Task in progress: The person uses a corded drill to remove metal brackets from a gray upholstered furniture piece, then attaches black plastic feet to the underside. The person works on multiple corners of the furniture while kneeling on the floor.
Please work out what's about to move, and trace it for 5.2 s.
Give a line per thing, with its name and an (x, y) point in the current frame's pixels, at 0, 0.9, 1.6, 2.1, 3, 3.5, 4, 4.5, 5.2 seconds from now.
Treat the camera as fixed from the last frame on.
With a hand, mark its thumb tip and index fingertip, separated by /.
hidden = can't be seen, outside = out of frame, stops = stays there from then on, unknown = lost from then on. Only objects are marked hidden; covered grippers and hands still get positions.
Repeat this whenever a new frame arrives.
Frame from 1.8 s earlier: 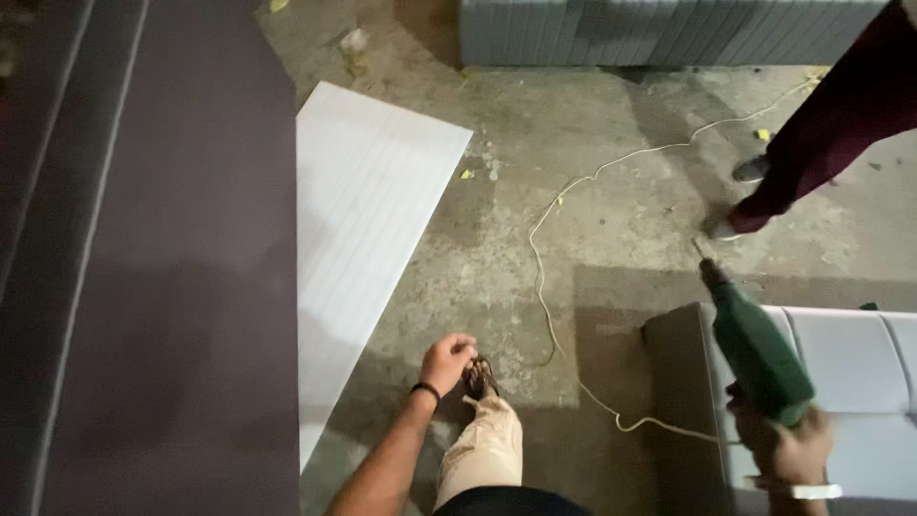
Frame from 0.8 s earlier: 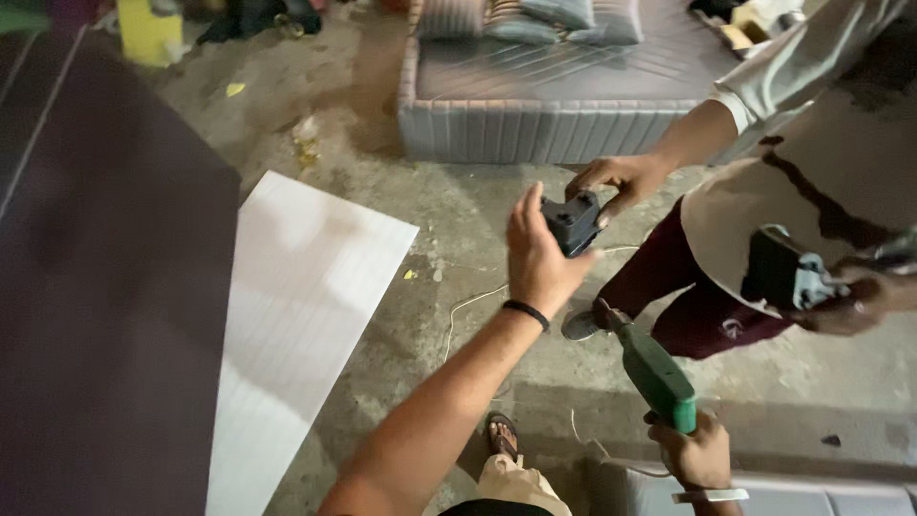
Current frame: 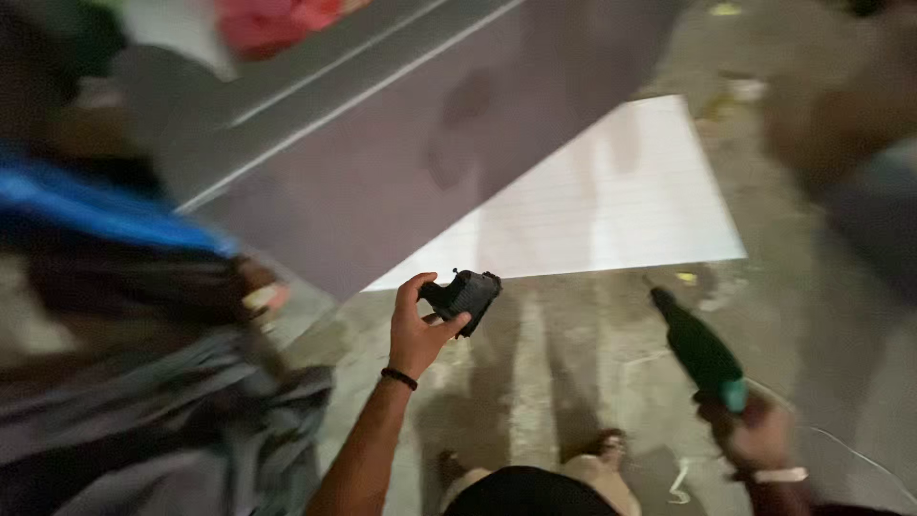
green corded drill: (701, 354) (285, 142) (224, 91) (219, 89) (269, 129) (198, 280) (222, 291) (246, 235) (254, 235)
black plastic furniture foot: (464, 298) (149, 268) (199, 146) (198, 153) (210, 182) (207, 223) (215, 224) (217, 224) (208, 223)
left hand: (462, 318)/(434, 280) (158, 281)/(121, 255) (199, 160)/(198, 124) (212, 145)/(222, 148) (193, 168)/(212, 168) (214, 210)/(228, 227) (222, 216)/(230, 232) (222, 211)/(241, 232) (210, 219)/(226, 226)
right hand: (710, 401)/(705, 407) (293, 188)/(315, 155) (236, 137)/(244, 120) (193, 145)/(194, 137) (276, 166)/(295, 149) (188, 317)/(215, 316) (209, 317)/(225, 315) (221, 246)/(236, 242) (227, 246)/(241, 244)

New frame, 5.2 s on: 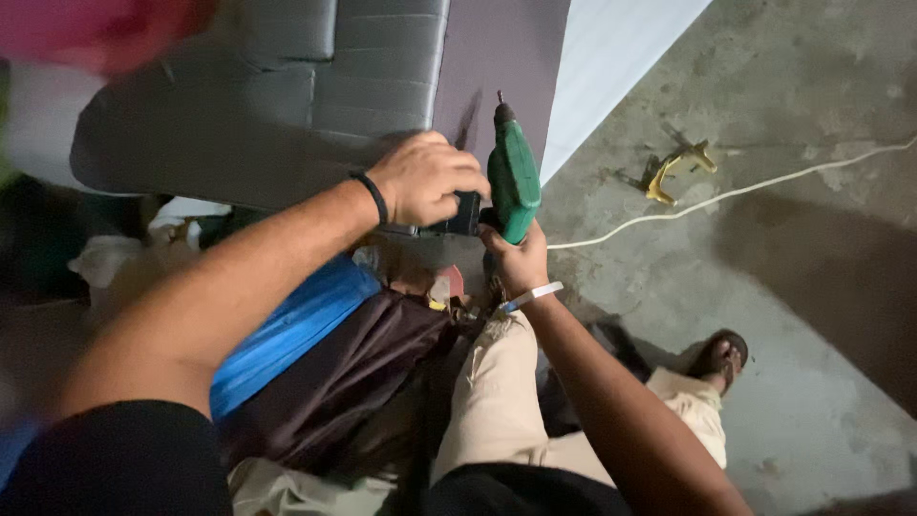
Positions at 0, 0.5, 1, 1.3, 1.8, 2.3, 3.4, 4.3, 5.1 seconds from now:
green corded drill: (513, 179) (624, 273) (622, 294) (621, 288) (622, 273) (622, 261) (592, 258) (584, 254) (640, 251)
black plastic furniture foot: (457, 214) (469, 220) (471, 223) (475, 222) (473, 223) (472, 223) (466, 221) (464, 221) (464, 201)
left hand: (454, 206)/(482, 196) (478, 203)/(483, 198) (473, 197)/(479, 191) (474, 200)/(481, 196) (469, 203)/(479, 198) (475, 205)/(485, 196) (470, 206)/(478, 198) (470, 202)/(477, 194) (482, 159)/(450, 173)
right hand: (482, 231)/(491, 214) (644, 329)/(629, 289) (645, 348)/(625, 318) (645, 340)/(619, 310) (640, 327)/(620, 304) (662, 309)/(630, 282) (633, 289)/(611, 268) (629, 282)/(600, 251) (654, 297)/(644, 272)

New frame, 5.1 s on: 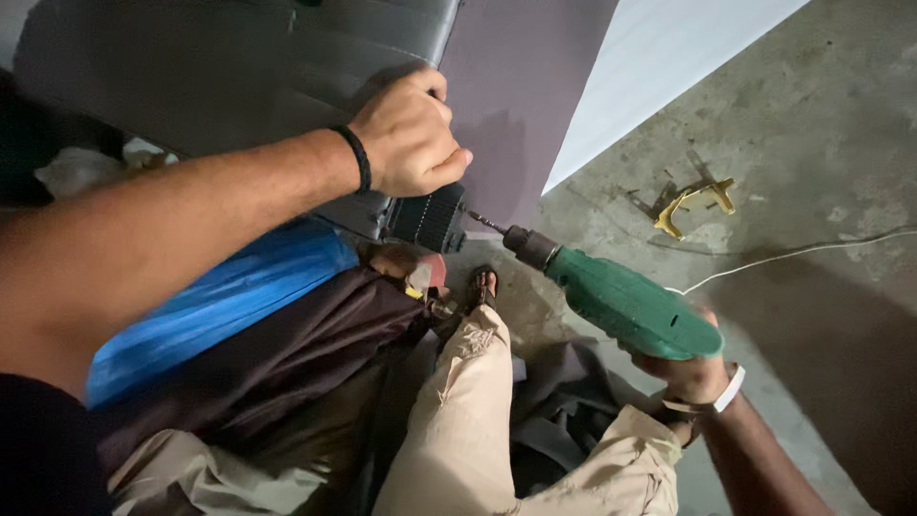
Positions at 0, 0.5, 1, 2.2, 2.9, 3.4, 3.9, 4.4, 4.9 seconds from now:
green corded drill: (626, 304) (637, 296) (639, 290) (589, 264) (606, 261) (893, 269) outside outside outside
left hand: (467, 160)/(428, 168) (471, 161)/(439, 165) (468, 163)/(432, 170) (458, 156)/(469, 160) (480, 133)/(476, 150) (535, 142)/(507, 156) outside unknown
right hand: (631, 353)/(626, 325) (644, 349)/(638, 329) (643, 341)/(635, 315) (634, 305)/(613, 264) (651, 307)/(633, 263) outside/(890, 295) outside outside outside

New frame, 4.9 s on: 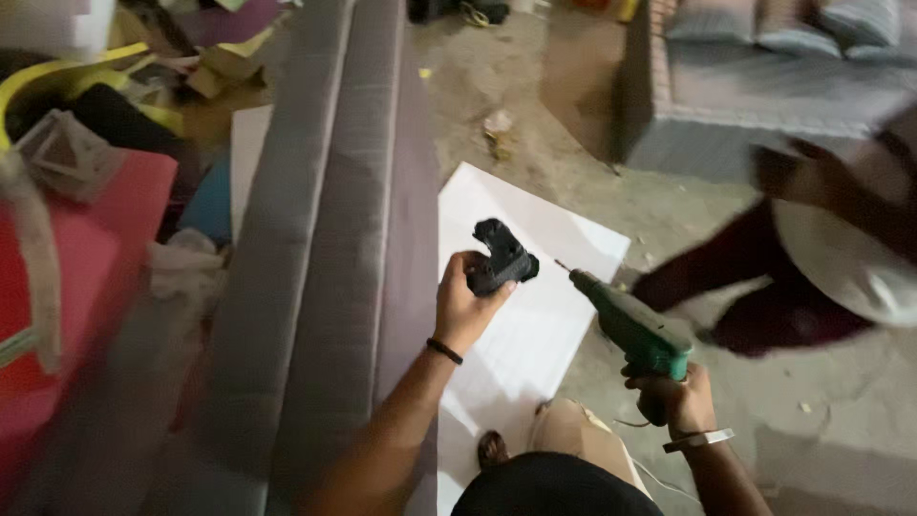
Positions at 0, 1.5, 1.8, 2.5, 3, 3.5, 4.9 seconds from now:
green corded drill: (639, 330) outside outside outside outside outside (430, 8)
black plastic furniture foot: (502, 258) outside outside outside outside outside (416, 4)
left hand: (512, 283)/(482, 261) outside outside outside outside outside (419, 27)/outside
right hand: (645, 380)/(636, 359) outside outside outside outside outside (430, 40)/(426, 25)

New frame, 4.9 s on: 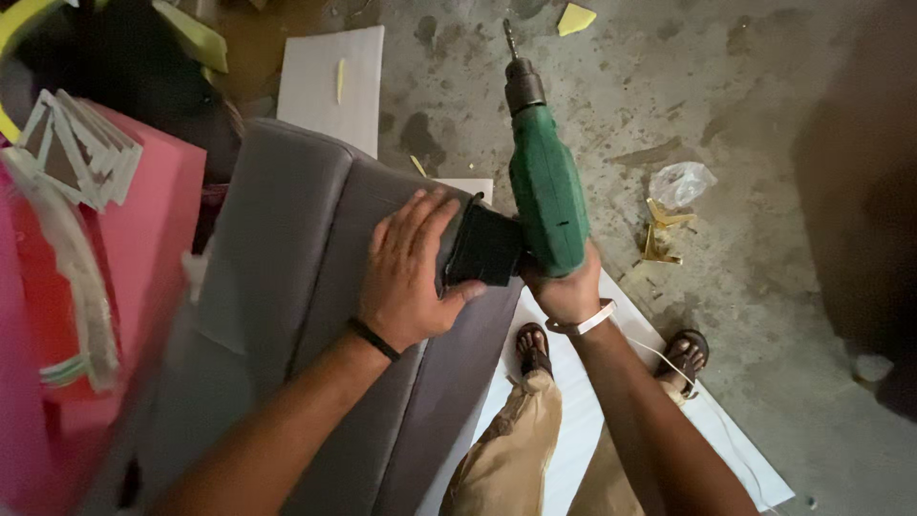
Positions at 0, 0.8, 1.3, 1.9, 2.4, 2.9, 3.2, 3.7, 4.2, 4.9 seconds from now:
green corded drill: (547, 186) (571, 196) (327, 255) (311, 288) stops
black plastic furniture foot: (484, 245) (489, 254) (265, 352) (241, 366) (453, 410) (457, 410) (353, 371) (267, 415) (396, 358) (693, 507)
left hand: (483, 286)/(450, 202) (421, 244)/(428, 209) (247, 374)/(247, 330) (189, 421)/(217, 341) (333, 394)/(381, 285) (446, 322)/(445, 317) (352, 290)/(339, 296) (292, 291)/(291, 302) (346, 283)/(365, 277) (649, 388)/(623, 384)
right hand: (521, 261)/(522, 224) (539, 271)/(563, 229) (360, 341)/(365, 254) (292, 408)/(316, 326) (426, 487)/(503, 348) (424, 479)/(481, 363) (312, 446)/(351, 336) (277, 479)/(281, 372) (374, 424)/(410, 309) outside/(765, 480)

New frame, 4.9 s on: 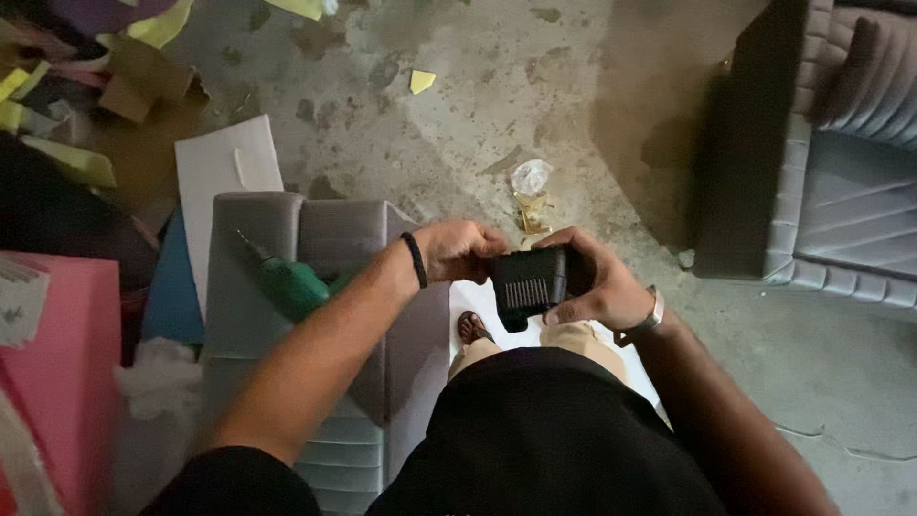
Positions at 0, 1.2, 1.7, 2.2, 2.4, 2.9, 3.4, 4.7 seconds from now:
black plastic furniture foot: (530, 284) (722, 217) (787, 254) (833, 258) (828, 242) (754, 301) (722, 359) (821, 479)
left hand: (505, 252)/(492, 253) (679, 176)/(676, 194) (741, 207)/(734, 217) (791, 204)/(784, 210) (792, 194)/(786, 184) (713, 252)/(718, 249) (689, 310)/(733, 302) (797, 401)/(798, 417)
right hand: (550, 317)/(540, 249) (810, 219)/(744, 172) (898, 253)/(802, 206) outside/(846, 211) (880, 280)/(868, 213) (816, 346)/(809, 273) (733, 390)/(758, 340) outside/(887, 474)

